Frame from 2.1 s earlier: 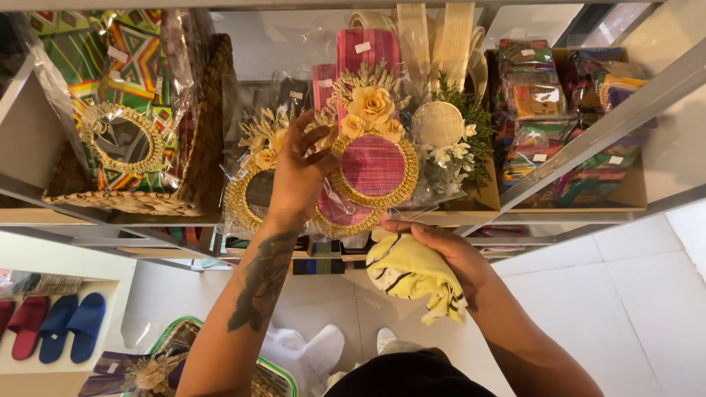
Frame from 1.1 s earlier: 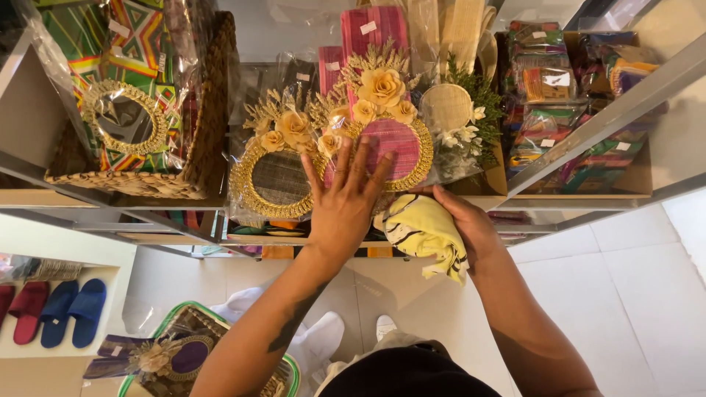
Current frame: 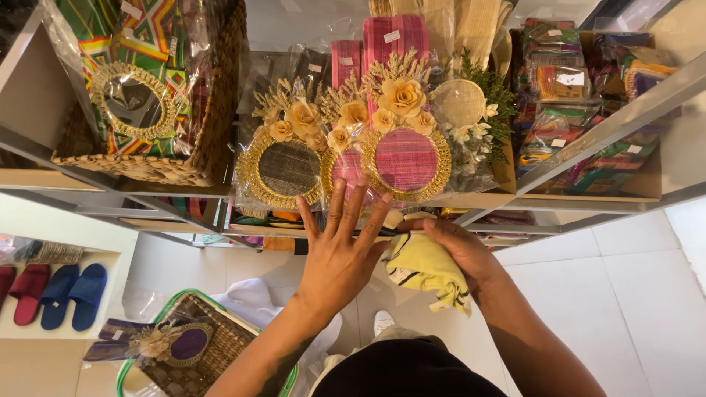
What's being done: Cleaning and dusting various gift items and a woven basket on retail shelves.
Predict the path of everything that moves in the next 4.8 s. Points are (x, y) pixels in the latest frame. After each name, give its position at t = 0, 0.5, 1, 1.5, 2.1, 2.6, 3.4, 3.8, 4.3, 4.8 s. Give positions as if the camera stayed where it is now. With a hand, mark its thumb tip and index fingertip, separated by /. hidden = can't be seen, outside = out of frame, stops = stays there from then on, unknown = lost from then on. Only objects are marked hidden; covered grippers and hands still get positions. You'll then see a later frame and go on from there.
yellow cloth with black stripes: (428, 268) (424, 240) (374, 241) (363, 253) (355, 290) (294, 331) (217, 361) (227, 353) (268, 304) (318, 283)
purple ribbon medallion with flowers in plastic wrap: (153, 343) (153, 343) (153, 343) (153, 343) (153, 343) (153, 343) (153, 343) (162, 332) (94, 359) (205, 326)
left hand: (387, 247)/(387, 197) (362, 235)/(364, 191) (327, 230)/(312, 182) (307, 227)/(282, 184) (312, 266)/(298, 234) (272, 325)/(260, 310) (147, 345)/(115, 359) (159, 339)/(158, 340) (79, 373)/(75, 362) (159, 347)/(153, 329)
right hand: (428, 221)/(401, 227) (433, 179)/(402, 189) (377, 178)/(360, 179) (353, 198)/(337, 201) (339, 248)/(323, 256) (285, 300)/(281, 304) (205, 343)/(209, 343) (215, 335)/(218, 334) (248, 298)/(252, 291) (308, 273)/(302, 266)

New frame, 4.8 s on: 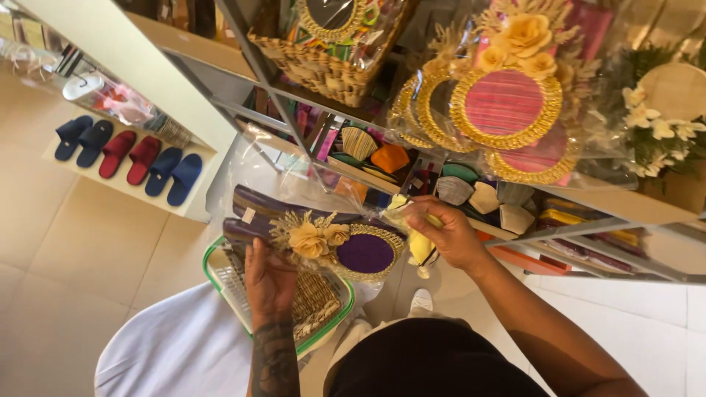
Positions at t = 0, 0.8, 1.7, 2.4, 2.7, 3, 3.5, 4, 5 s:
yellow cloth with black stripes: (417, 235) (460, 231) (477, 262) (462, 260) (469, 253) (467, 252) (466, 241) (399, 297) (483, 140)
purple ribbon medallion with flowers in plastic wrap: (311, 238) (349, 266) (343, 226) (340, 222) (362, 207) (361, 219) (350, 209) (347, 195) (362, 221)
left hand: (259, 244)/(257, 227) (246, 235)/(254, 208) (277, 222)/(284, 205) (237, 236)/(253, 187) (307, 247)/(341, 211) (364, 268)/(364, 237) (356, 259)/(347, 225) (357, 246)/(345, 214) (358, 272)/(357, 237)
right hand: (411, 222)/(404, 215) (457, 215)/(446, 215) (446, 241)/(445, 194) (432, 229)/(423, 224) (451, 208)/(435, 210) (448, 207)/(433, 211) (449, 209)/(445, 184) (398, 319)/(384, 289) (493, 130)/(495, 116)

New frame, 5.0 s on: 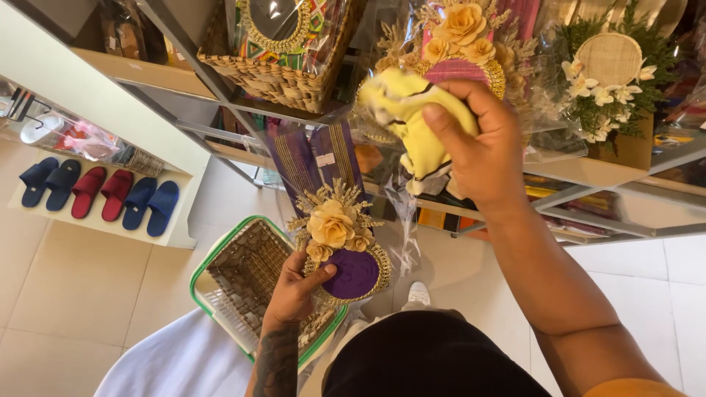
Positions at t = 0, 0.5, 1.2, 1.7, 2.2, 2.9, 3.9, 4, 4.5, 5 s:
yellow cloth with black stripes: (417, 124) (432, 154) (565, 225) (574, 211) (552, 222) (359, 259) (309, 278) (306, 275) (246, 223) (266, 165)
purple ribbon medallion with flowers in plastic wrap: (331, 221) (296, 206) (372, 37) outside outside outside stops
empty rectangular brown woven basket: (259, 282) (259, 282) (259, 282) (259, 282) (259, 282) (259, 282) (206, 279) (196, 279) outside outside
left hand: (333, 271)/(328, 237) (307, 260)/(297, 224) (360, 106)/(370, 74) (419, 17)/outside (404, 10)/outside (296, 243)/(291, 236) (253, 323)/(252, 327) (248, 325)/(246, 329) (244, 290)/(237, 276) (270, 264)/(261, 239)
right hand: (423, 113)/(424, 99) (450, 144)/(444, 118) (581, 172)/(525, 141) (603, 156)/(555, 132) (565, 170)/(522, 162) (356, 235)/(347, 236) (301, 258)/(299, 259) (301, 256)/(298, 259) (246, 232)/(232, 210) (275, 174)/(253, 155)

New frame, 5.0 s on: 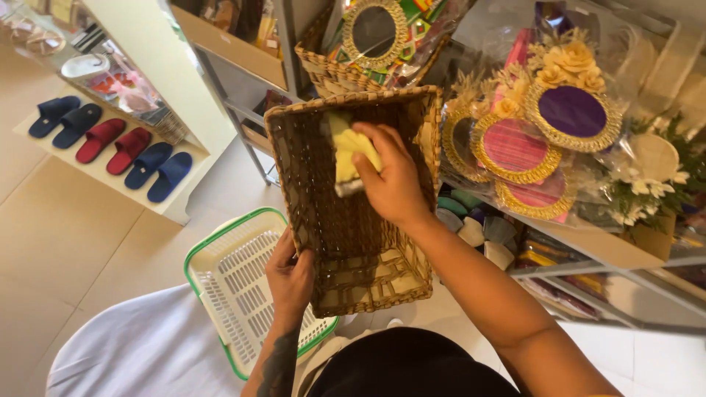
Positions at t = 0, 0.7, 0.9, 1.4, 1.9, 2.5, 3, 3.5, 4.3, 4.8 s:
yellow cloth with black stripes: (353, 154) (365, 263) (441, 300) (510, 317) (485, 302) (481, 326) (468, 348) (447, 348) (444, 338) (443, 335)
empty rectangular brown woven basket: (355, 204) (363, 185) (358, 167) (390, 151) (473, 172) (429, 183) (373, 201) (346, 201) (360, 202) (354, 209)
left hand: (305, 249)/(305, 222) (306, 236)/(308, 212) (313, 226)/(314, 206) (359, 214)/(357, 197) (394, 253)/(375, 178) (383, 304)/(373, 204) (371, 276)/(368, 253) (385, 289)/(389, 279) (275, 258)/(261, 255) (323, 275)/(321, 250)
right hand: (356, 165)/(347, 140) (367, 251)/(348, 242) (435, 262)/(425, 268) (476, 282)/(499, 250) (488, 255)/(486, 245) (473, 276)/(475, 273) (449, 299)/(461, 310) (428, 299)/(447, 319) (426, 289)/(441, 300) (421, 292)/(439, 308)

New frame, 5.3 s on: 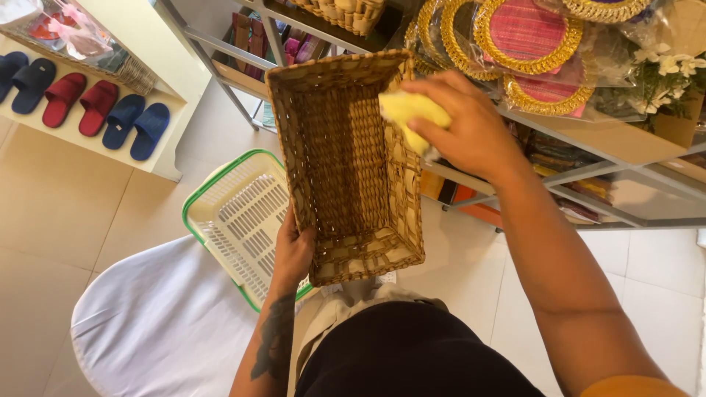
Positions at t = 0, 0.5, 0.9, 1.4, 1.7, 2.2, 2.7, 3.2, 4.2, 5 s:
yellow cloth with black stripes: (413, 116) (371, 219) (311, 232) (295, 233) (296, 231) (296, 232) (288, 232) (283, 225) (302, 187) (513, 203)
purple ribbon medallion with flowers in plastic wrap: (607, 9) (607, 9) (607, 9) (607, 9) (607, 9) (607, 9) (607, 9) (607, 9) (607, 9) outside
empty rectangular brown woven basket: (347, 168) (281, 191) (248, 219) (250, 224) (255, 222) (257, 223) (245, 219) (241, 213) (251, 215) (251, 215)
left hand: (312, 228)/(300, 190) (270, 250)/(252, 222) (237, 264)/(219, 247) (250, 266)/(239, 255) (251, 263)/(243, 251) (252, 264)/(244, 253) (239, 262)/(223, 252) (227, 235)/(206, 231) (278, 168)/(310, 161) outside
right hand: (413, 135)/(406, 94) (351, 199)/(359, 194) (292, 212)/(301, 202) (280, 213)/(287, 208) (289, 212)/(293, 210) (290, 212)/(294, 208) (284, 214)/(288, 211) (278, 206)/(282, 199) (290, 200)/(287, 177) (544, 178)/(527, 161)

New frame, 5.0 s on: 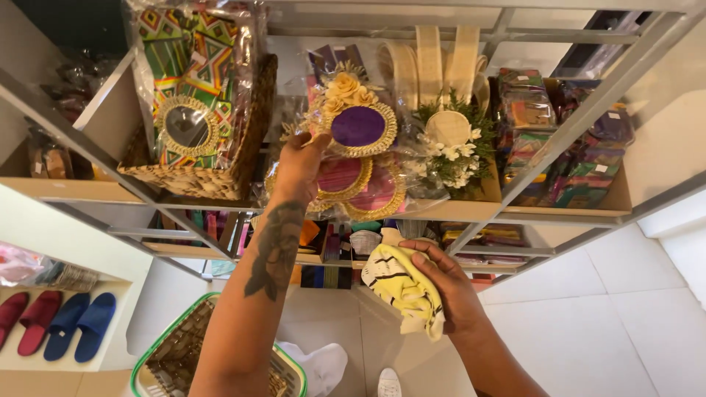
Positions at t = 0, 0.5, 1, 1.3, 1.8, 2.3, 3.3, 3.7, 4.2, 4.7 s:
yellow cloth with black stripes: (405, 286) (426, 276) (425, 292) (394, 296) (346, 277) (318, 331) (251, 319) (188, 324) (190, 323) (178, 316)
purple ribbon medallion with flowers in plastic wrap: (349, 99) (350, 101) (305, 174) (279, 247) (220, 307) (223, 304) (124, 354) (106, 363) (124, 351) (119, 341)
left hand: (325, 134)/(318, 132) (328, 146)/(321, 140) (282, 251)/(284, 224) (265, 324)/(259, 287) (241, 357)/(236, 319) (241, 353)/(236, 322) (156, 388)/(144, 368) (137, 394)/(133, 379) (128, 374)/(127, 366) (123, 364)/(119, 357)
right hand: (416, 257)/(402, 246) (441, 243)/(423, 234) (429, 249)/(416, 244) (378, 273)/(361, 272) (332, 280)/(324, 254) (330, 345)/(309, 344) (210, 313)/(206, 280) (158, 323)/(164, 318) (169, 320)/(172, 317) (160, 309)/(159, 307)

